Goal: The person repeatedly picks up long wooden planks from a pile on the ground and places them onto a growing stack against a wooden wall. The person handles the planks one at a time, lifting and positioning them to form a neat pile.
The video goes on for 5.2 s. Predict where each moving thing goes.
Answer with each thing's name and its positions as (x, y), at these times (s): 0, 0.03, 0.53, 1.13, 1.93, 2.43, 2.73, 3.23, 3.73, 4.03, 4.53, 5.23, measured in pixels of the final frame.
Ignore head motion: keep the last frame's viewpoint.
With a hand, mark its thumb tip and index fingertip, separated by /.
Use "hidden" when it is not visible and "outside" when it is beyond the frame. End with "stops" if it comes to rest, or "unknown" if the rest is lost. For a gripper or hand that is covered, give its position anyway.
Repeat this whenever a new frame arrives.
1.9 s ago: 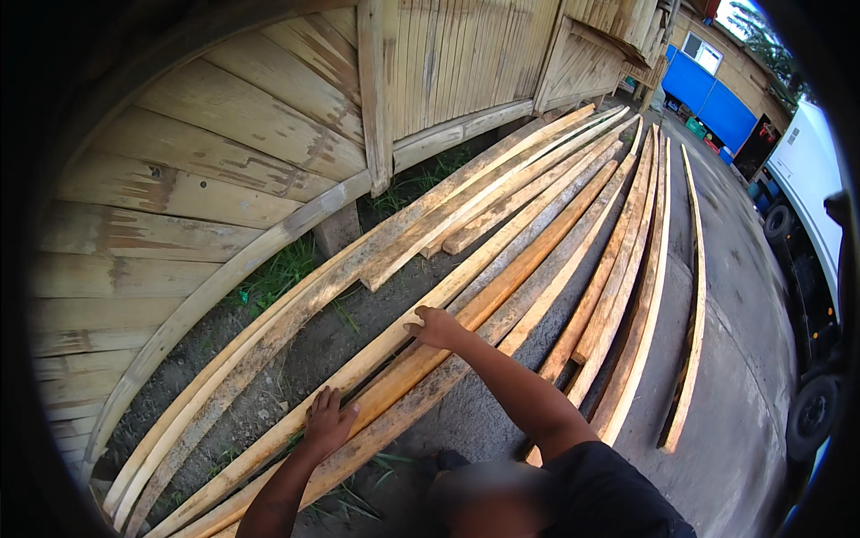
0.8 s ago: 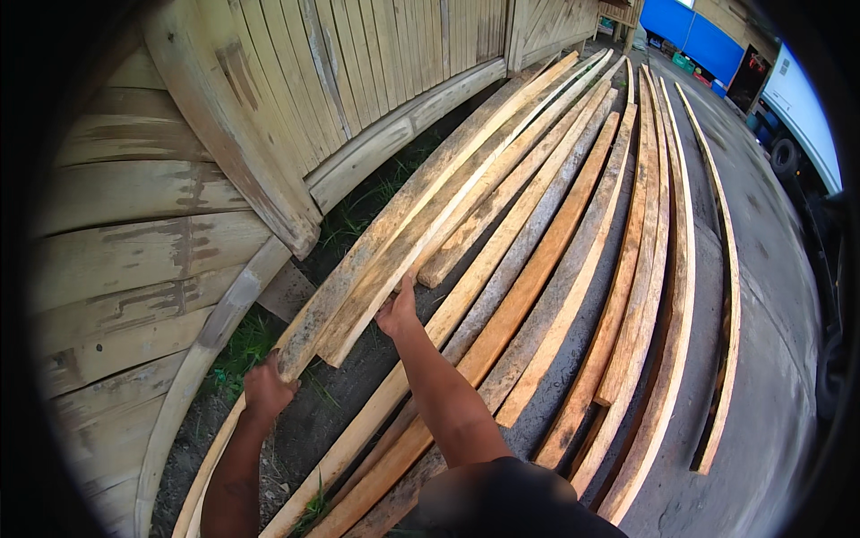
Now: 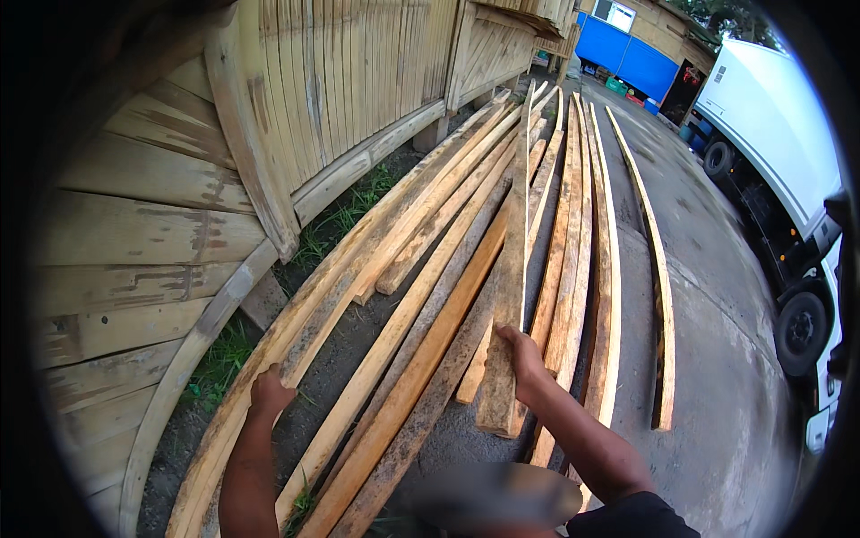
medium-length pale stained plank: (515, 242) (528, 249) (629, 233) stops
long pale yellow plank: (320, 316) (320, 316) (320, 316) (320, 316) (329, 298) (312, 286) (307, 298) (268, 403) stops
medium-length thick mottled plank: (433, 199) (433, 199) (433, 199) (433, 199) (433, 199) (436, 192) (445, 194) (494, 198) (489, 217) stops
left hand: (294, 395)/(277, 370) (294, 395)/(276, 368) (295, 389)/(284, 362) (294, 405)/(274, 378) (297, 392)/(278, 363) (277, 384)/(268, 364) (284, 387)/(270, 366) (329, 358)/(318, 335) (420, 358)/(417, 347) (382, 418)/(384, 408) (399, 430)/(406, 408) (409, 435)/(404, 427)
right hand: (493, 327)/(483, 331) (519, 335)/(507, 338) (652, 397)/(668, 392) (351, 328)/(351, 333) (352, 296)/(375, 279) (359, 291)/(353, 286) (372, 294)/(369, 288) (482, 288)/(468, 286) (585, 328)/(581, 332) (449, 407)/(448, 402) (411, 417)/(409, 417) (418, 423)/(415, 424)

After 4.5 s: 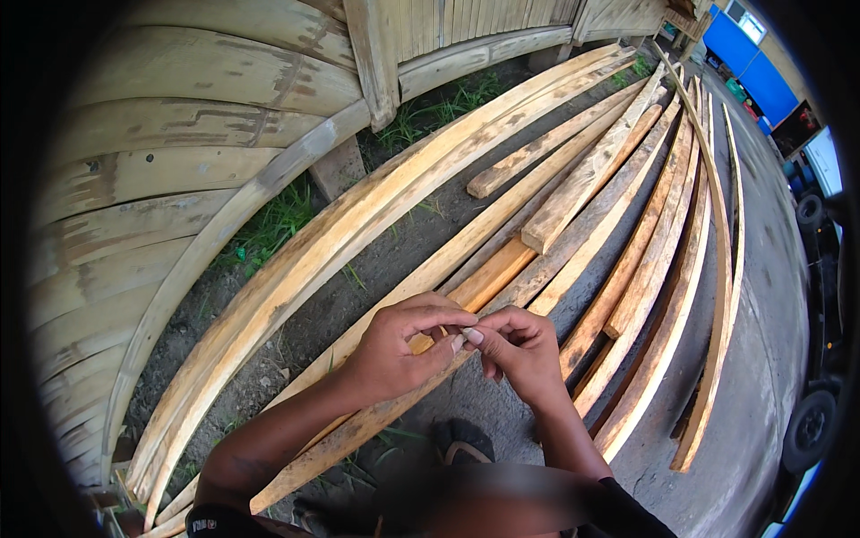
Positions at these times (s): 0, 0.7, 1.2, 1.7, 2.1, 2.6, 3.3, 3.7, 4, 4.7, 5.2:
medium-length thick mottled plank: (598, 155) (598, 155) (598, 155) (598, 155) (598, 155) (598, 155) (609, 151) (633, 147) (685, 218) (667, 227) (669, 243)
left hand: (457, 341)/(473, 318) (468, 350)/(465, 340) (470, 360)/(482, 350) (475, 354)/(483, 328) (480, 341)/(485, 326) (473, 331)/(480, 332) (437, 330)/(441, 315) (432, 356)/(434, 315) (431, 353)/(434, 311) (443, 349)/(430, 315) (600, 363)/(581, 327)
right hand: (474, 331)/(470, 331) (479, 340)/(475, 341) (490, 348)/(487, 350) (497, 350)/(499, 347) (491, 347)/(501, 343) (495, 336)/(488, 339) (526, 217)/(573, 221) (568, 212)/(598, 217) (655, 374)/(642, 343) (599, 356)/(598, 352) (613, 373)/(601, 375)

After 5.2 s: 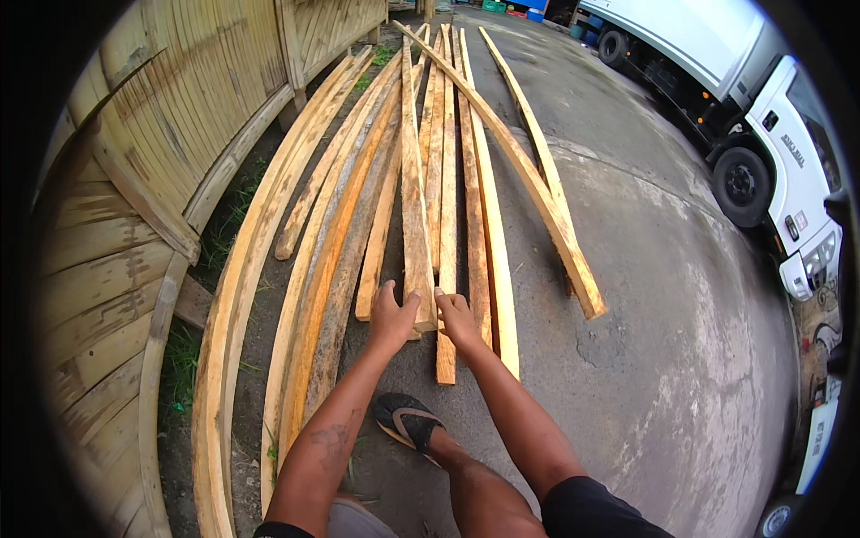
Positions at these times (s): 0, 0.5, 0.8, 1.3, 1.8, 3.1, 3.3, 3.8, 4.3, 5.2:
medium-length pale stained plank: (513, 148) (513, 148) (510, 153) (488, 198) (482, 200) (485, 209) stops
medium-length thick mottled plank: (413, 182) (425, 162) (425, 162) (425, 162) (413, 177) (398, 226) (435, 222) (454, 218) (453, 230) (453, 230)
left hand: (414, 296)/(389, 285) (448, 322)/(419, 290) (447, 326)/(421, 296) (450, 310)/(412, 275) (424, 265)/(420, 279) (413, 373)/(413, 378) (470, 372)/(464, 377) (479, 380)/(470, 382) (506, 390)/(493, 385) (476, 380)/(481, 387)
right hand: (437, 294)/(440, 303) (574, 312)/(591, 292) (565, 316)/(572, 305) (550, 370)/(517, 364) (518, 372)/(529, 348) (405, 415)/(401, 415) (468, 399)/(439, 413) (479, 416)/(488, 425) (498, 395)/(507, 382) (490, 393)/(496, 387)

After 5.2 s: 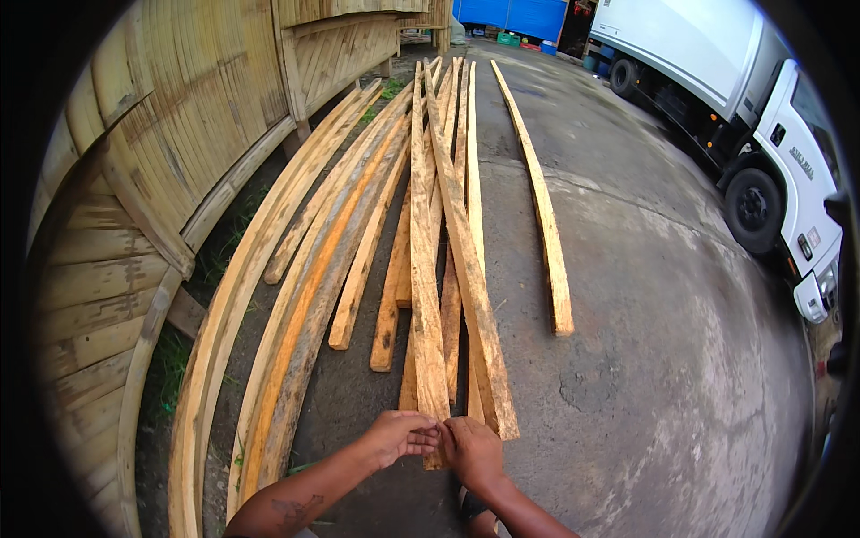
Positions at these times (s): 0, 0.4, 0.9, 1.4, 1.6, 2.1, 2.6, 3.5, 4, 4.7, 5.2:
left hand: (430, 416)/(436, 424) (436, 417)/(439, 426) (430, 414)/(430, 425) (423, 414)/(421, 423) (421, 415)/(418, 424) (433, 422)/(435, 415) (433, 420)/(429, 417) (414, 434)/(414, 416) (411, 440)/(409, 424) (420, 440)/(415, 433) (419, 442)/(414, 434)
right hand: (442, 431)/(449, 426) (443, 432)/(445, 428) (450, 428)/(446, 423) (443, 416)/(439, 413) (442, 416)/(437, 414) (439, 419)/(431, 421) (446, 416)/(451, 404) (416, 422)/(445, 393) (433, 420)/(455, 395) (481, 416)/(500, 388) (486, 414)/(481, 401)

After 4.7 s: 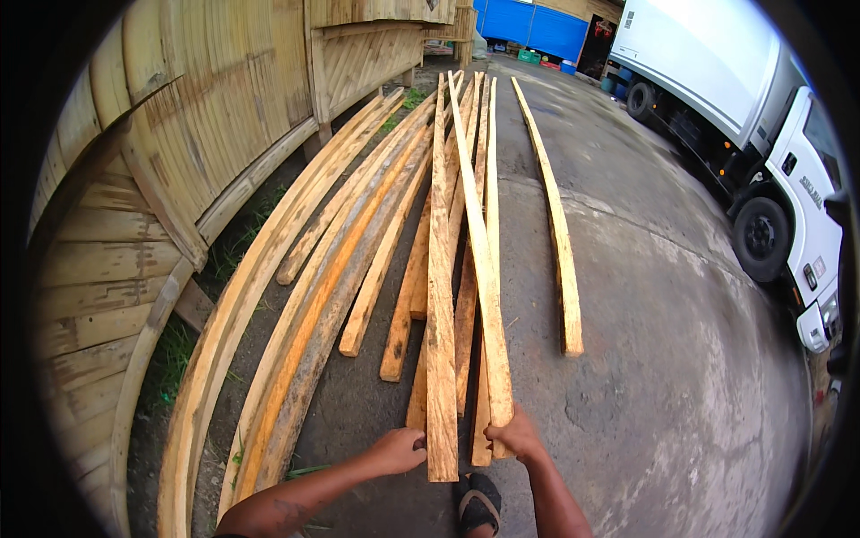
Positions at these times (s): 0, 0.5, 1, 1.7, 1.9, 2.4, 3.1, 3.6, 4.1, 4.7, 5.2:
medium-length pale stained plank: (481, 256) (489, 254) (495, 258) (441, 217) stops
medium-length thick mottled plank: (439, 266) (439, 266) (439, 266) (429, 277) (408, 272) (405, 277) (230, 396) (197, 468) (206, 467) (230, 395) (201, 451)
left hand: (426, 451)/(421, 444) (424, 452)/(419, 445) (424, 448)/(416, 444) (417, 420)/(441, 429) (387, 412)/(412, 424) (414, 432)/(406, 432) outside/(224, 528) unknown
right hand: (488, 431)/(507, 405) (496, 429)/(491, 416) (503, 432)/(493, 423) (457, 423)/(466, 410) (463, 413)/(468, 401) (439, 432)/(446, 421) (323, 426)/(325, 414) (251, 477)/(237, 469) (236, 451)/(223, 437) (267, 477)/(257, 461) (258, 483)/(243, 467)

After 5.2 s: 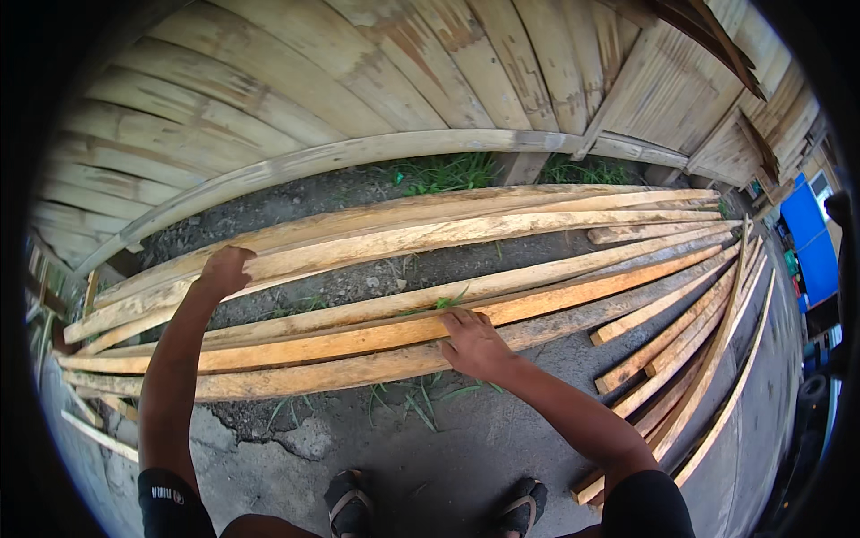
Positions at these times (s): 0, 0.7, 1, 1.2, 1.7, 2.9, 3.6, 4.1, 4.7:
medium-length thick mottled plank: (376, 245) (100, 345) (100, 345) (100, 345) (100, 345) (100, 345) hidden hidden hidden
left hand: (247, 278)/(253, 255) outside unknown
right hand: (444, 342)/(445, 316) outside/(352, 537) unknown

